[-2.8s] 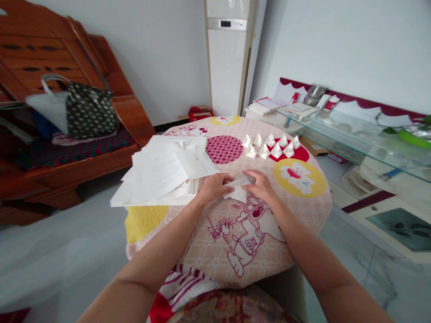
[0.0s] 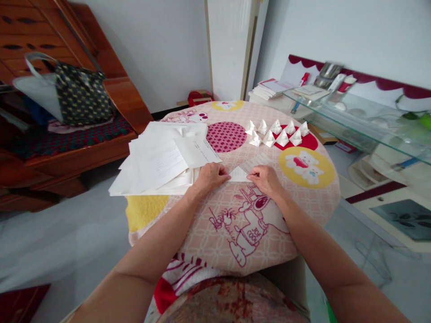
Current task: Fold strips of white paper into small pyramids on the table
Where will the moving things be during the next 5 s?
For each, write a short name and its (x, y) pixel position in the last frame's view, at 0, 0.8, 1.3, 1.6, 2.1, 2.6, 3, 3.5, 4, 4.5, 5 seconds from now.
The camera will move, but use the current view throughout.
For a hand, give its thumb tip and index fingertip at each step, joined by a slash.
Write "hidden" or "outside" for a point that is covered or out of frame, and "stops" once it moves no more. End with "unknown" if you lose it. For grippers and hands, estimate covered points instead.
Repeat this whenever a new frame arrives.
left hand: (228, 177)/(225, 179) (227, 177)/(225, 179) (227, 177)/(226, 176) (227, 177)/(236, 178) (231, 182)/(242, 182) (231, 182)/(243, 183) (231, 181)/(242, 181) (232, 178)/(239, 178) (234, 178)/(236, 176) (222, 179)/(229, 174) (224, 167)/(233, 167)
right hand: (249, 177)/(250, 180) (249, 177)/(250, 180) (249, 177)/(249, 179) (252, 176)/(249, 176) (254, 171)/(252, 172) (246, 180)/(244, 180) (257, 181)/(254, 182) (245, 180)/(245, 181) (246, 179)/(245, 181) (246, 179)/(244, 180) (241, 171)/(241, 168)

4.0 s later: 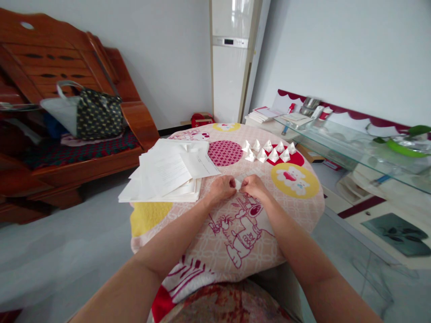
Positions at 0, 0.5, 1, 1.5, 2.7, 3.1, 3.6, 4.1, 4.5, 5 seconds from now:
white folded paper piece: (238, 185) (234, 186) (232, 184) (231, 184) (235, 172) stops
left hand: (232, 189)/(234, 188) (220, 190)/(227, 186) (223, 179)/(231, 179) (231, 167)/(238, 165) (232, 163)/(230, 163) (231, 161)/(228, 166) (231, 162)/(229, 167) stops
right hand: (243, 191)/(242, 193) (242, 191)/(241, 191) (238, 184)/(238, 180) (236, 189)/(234, 183) (238, 170)/(237, 169) (239, 169)/(239, 169) (237, 170)/(237, 170) stops

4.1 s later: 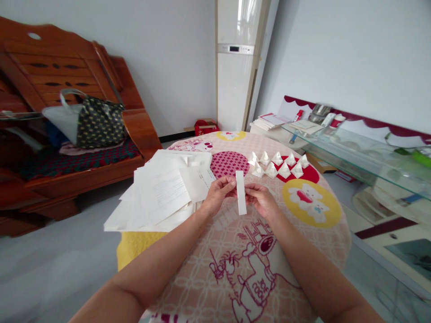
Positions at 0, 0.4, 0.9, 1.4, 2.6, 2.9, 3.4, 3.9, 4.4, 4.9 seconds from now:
white folded paper piece: (241, 193) (241, 193) (241, 193) (241, 194) (234, 186) (238, 191) (239, 199) stops
left hand: (238, 183)/(236, 187) (240, 185)/(238, 187) (240, 186)/(238, 188) (241, 187)/(240, 186) (234, 180)/(231, 186) (237, 185)/(233, 193) (242, 191)/(238, 198) (247, 198)/(243, 189) (241, 194)/(238, 195) (241, 186)/(238, 194)
right hand: (243, 190)/(243, 190) (243, 191)/(242, 190) (243, 191)/(243, 190) (242, 191)/(242, 190) (242, 192)/(241, 192) (251, 183)/(245, 179) (245, 193)/(246, 195) stops

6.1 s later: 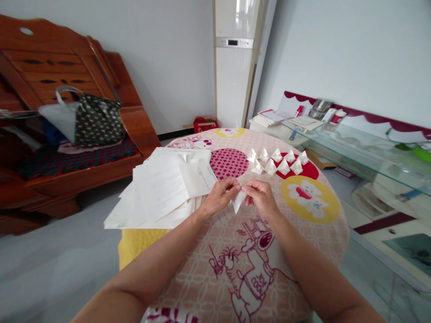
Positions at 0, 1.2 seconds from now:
left hand: (243, 186)/(235, 194) (243, 192)/(245, 181)

